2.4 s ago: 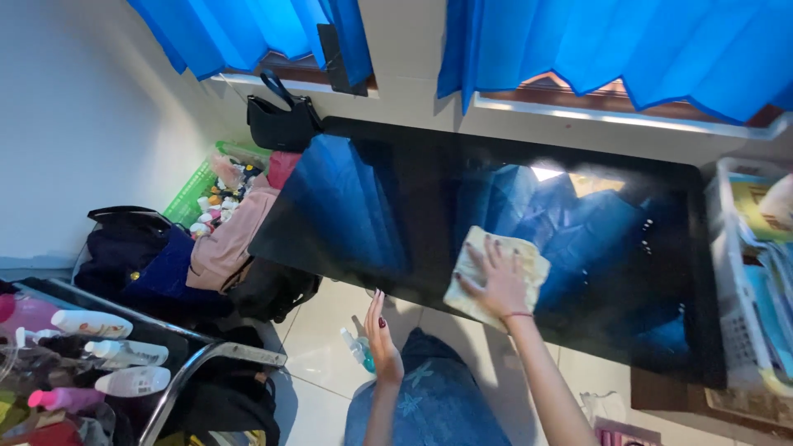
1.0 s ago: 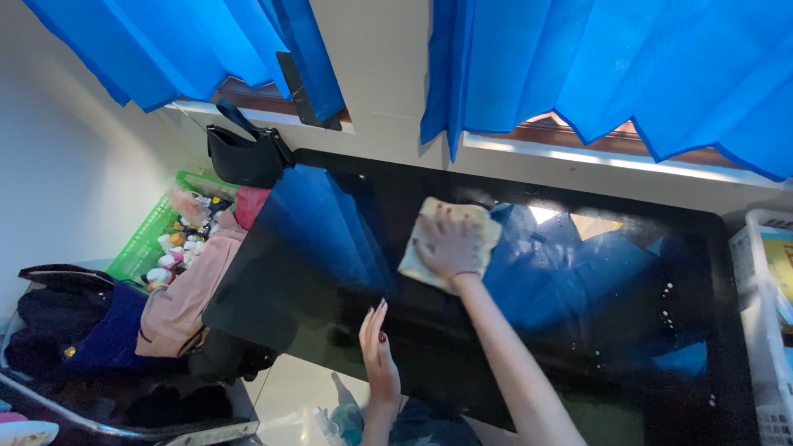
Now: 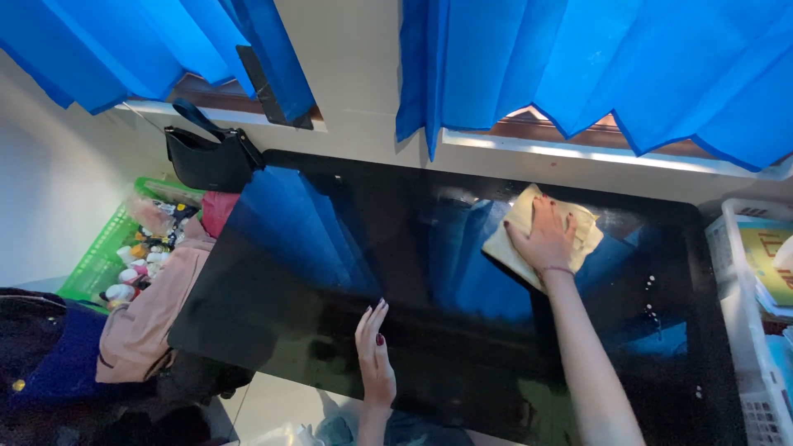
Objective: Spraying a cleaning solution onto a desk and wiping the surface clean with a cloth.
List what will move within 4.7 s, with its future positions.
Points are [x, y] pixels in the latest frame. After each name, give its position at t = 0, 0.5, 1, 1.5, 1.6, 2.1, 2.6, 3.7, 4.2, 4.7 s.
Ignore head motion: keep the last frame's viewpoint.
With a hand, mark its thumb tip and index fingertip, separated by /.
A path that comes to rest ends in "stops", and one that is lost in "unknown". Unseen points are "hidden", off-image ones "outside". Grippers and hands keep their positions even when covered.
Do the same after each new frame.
pale yellow cloth: [543, 239] [491, 219] [403, 206] [405, 210] [420, 208] [539, 223] [504, 225] [472, 386] [513, 436] outside
left hand: [378, 334]/[386, 307] [370, 336]/[381, 307] [370, 333]/[384, 305] [369, 335]/[381, 306] [370, 334]/[383, 306] [372, 335]/[383, 306] [370, 337]/[379, 309] outside/[420, 416] outside outside
right hand: [507, 220]/[532, 198] [455, 200]/[489, 181] [369, 207]/[382, 176] [367, 212]/[380, 182] [384, 210]/[396, 180] [500, 211]/[517, 188] [463, 218]/[481, 189] [421, 399]/[439, 338] outside/[478, 375] [575, 441]/[616, 388]

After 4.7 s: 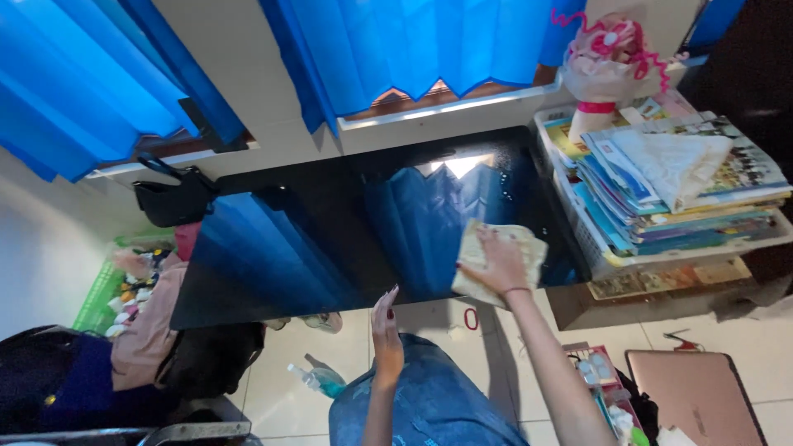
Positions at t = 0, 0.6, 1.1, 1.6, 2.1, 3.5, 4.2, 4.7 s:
pale yellow cloth: [499, 263] [505, 269] [500, 288] [507, 285] [505, 277] [485, 275] [465, 236] [496, 204]
left hand: [392, 318]/[397, 292] [415, 302]/[424, 279] [410, 299]/[420, 277] [422, 298]/[434, 277] [418, 298]/[427, 277] [432, 298]/[439, 275] [421, 278]/[428, 261] [407, 271]/[415, 256]
right hand: [455, 261]/[477, 227] [459, 265]/[487, 228] [462, 300]/[475, 257] [469, 284]/[481, 253] [470, 280]/[484, 244] [444, 281]/[467, 246] [433, 234]/[439, 207] [461, 194]/[478, 177]

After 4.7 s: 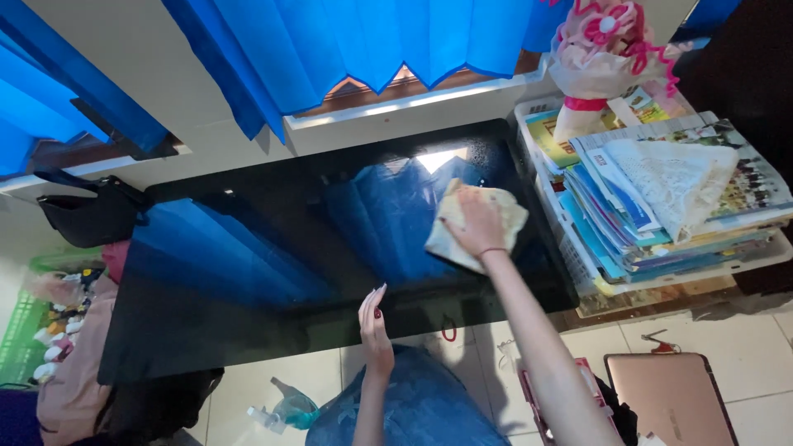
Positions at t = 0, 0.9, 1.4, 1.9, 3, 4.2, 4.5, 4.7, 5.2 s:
pale yellow cloth: [476, 224] [432, 256] [484, 240] [454, 272] [520, 251] [412, 245] [394, 221] [402, 201] [491, 193]
left hand: [377, 314]/[385, 291] [380, 318]/[388, 294] [365, 325]/[373, 300] [381, 325]/[389, 300] [374, 326]/[385, 301] [386, 303]/[392, 281] [374, 287]/[382, 267] [370, 281]/[378, 260] [377, 278]/[383, 258]
right hand: [436, 214]/[455, 191] [394, 253]/[408, 219] [452, 225]/[477, 199] [410, 269]/[436, 232] [497, 228]/[531, 211] [379, 246]/[379, 214] [363, 221]/[364, 194] [372, 197]/[375, 172] [467, 184]/[477, 161]

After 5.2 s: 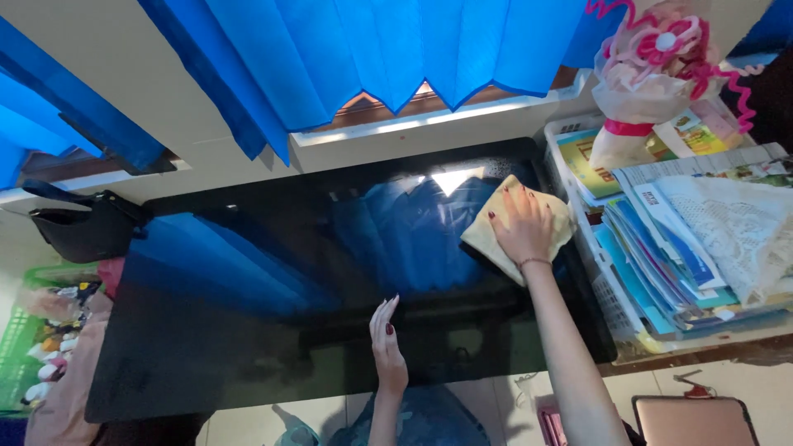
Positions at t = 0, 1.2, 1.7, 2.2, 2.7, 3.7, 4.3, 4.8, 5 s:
pale yellow cloth: [518, 228] [503, 201] [526, 216] [538, 267] [555, 331] [503, 353] [428, 255] [428, 198] [435, 193]
left hand: [389, 326]/[396, 301] [396, 320]/[405, 295] [398, 320]/[407, 297] [396, 326]/[408, 300] [420, 364]/[438, 333] [394, 390]/[414, 356] [372, 323]/[388, 298] [380, 284]/[395, 263] [387, 280]/[400, 261]
right hand: [491, 217]/[504, 191] [481, 184]/[501, 162] [512, 200]/[542, 182] [521, 250]/[550, 230] [534, 314]/[565, 293] [446, 359]/[489, 302] [389, 252]/[409, 215] [399, 187]/[417, 160] [410, 176]/[428, 157]

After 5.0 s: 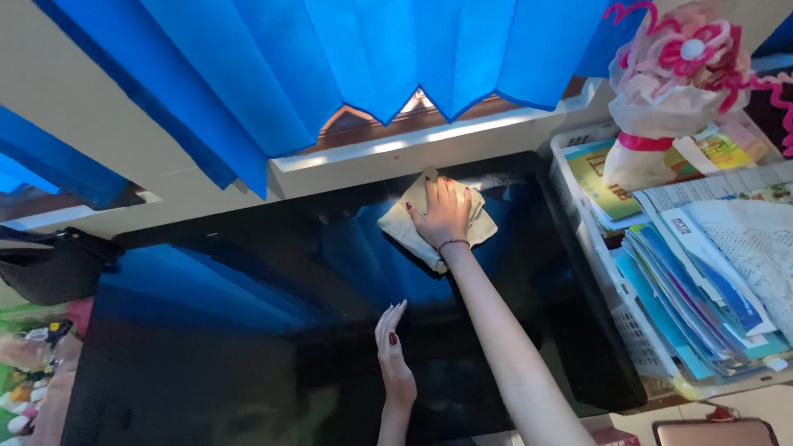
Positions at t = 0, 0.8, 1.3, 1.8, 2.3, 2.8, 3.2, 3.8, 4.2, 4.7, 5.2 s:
pale yellow cloth: [437, 221] [523, 199] [529, 217] [550, 289] [584, 380] [573, 420] outside outside outside outside outside
left hand: [392, 334]/[404, 305] [393, 334]/[405, 306] [395, 352]/[406, 320] [408, 416]/[422, 372] outside/[461, 438] outside/[536, 442] outside outside outside outside outside
right hand: [409, 204]/[428, 180] [501, 180]/[521, 165] [510, 201]/[532, 179] [527, 271]/[551, 246] [556, 358]/[580, 327] [550, 397]/[577, 367] [515, 434]/[542, 400] outside/[353, 413] outside outside outside

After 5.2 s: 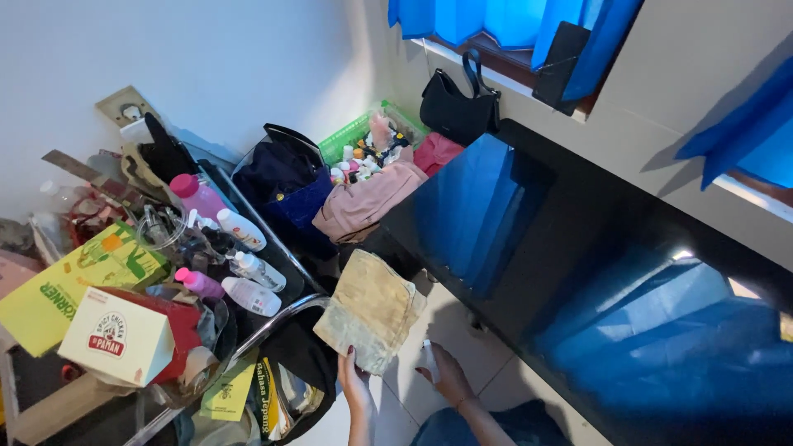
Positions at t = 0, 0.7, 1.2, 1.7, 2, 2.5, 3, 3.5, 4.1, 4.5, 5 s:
pale yellow cloth: [369, 311] [376, 328] [400, 335] [385, 346] [371, 350] [357, 365] [390, 350] [441, 351] [472, 356] [496, 364] [540, 388]
spray bottle of blue cleaner: [430, 362] [526, 387] [577, 437] outside outside outside outside outside outside outside outside
left hand: [351, 349]/[346, 336] [353, 375]/[351, 359] [374, 384]/[375, 366] [363, 396]/[358, 373] [348, 399]/[342, 383] [335, 413]/[326, 394] [365, 398]/[360, 381] [409, 391]/[405, 372] [436, 393]/[433, 377] [459, 400]/[455, 380] [496, 423]/[493, 395]
right hand: [416, 368]/[424, 340] [547, 329]/[544, 335] [585, 366]/[589, 356] [559, 407]/[562, 395] [539, 409]/[540, 411] [510, 435]/[510, 441] outside outside outside outside outside

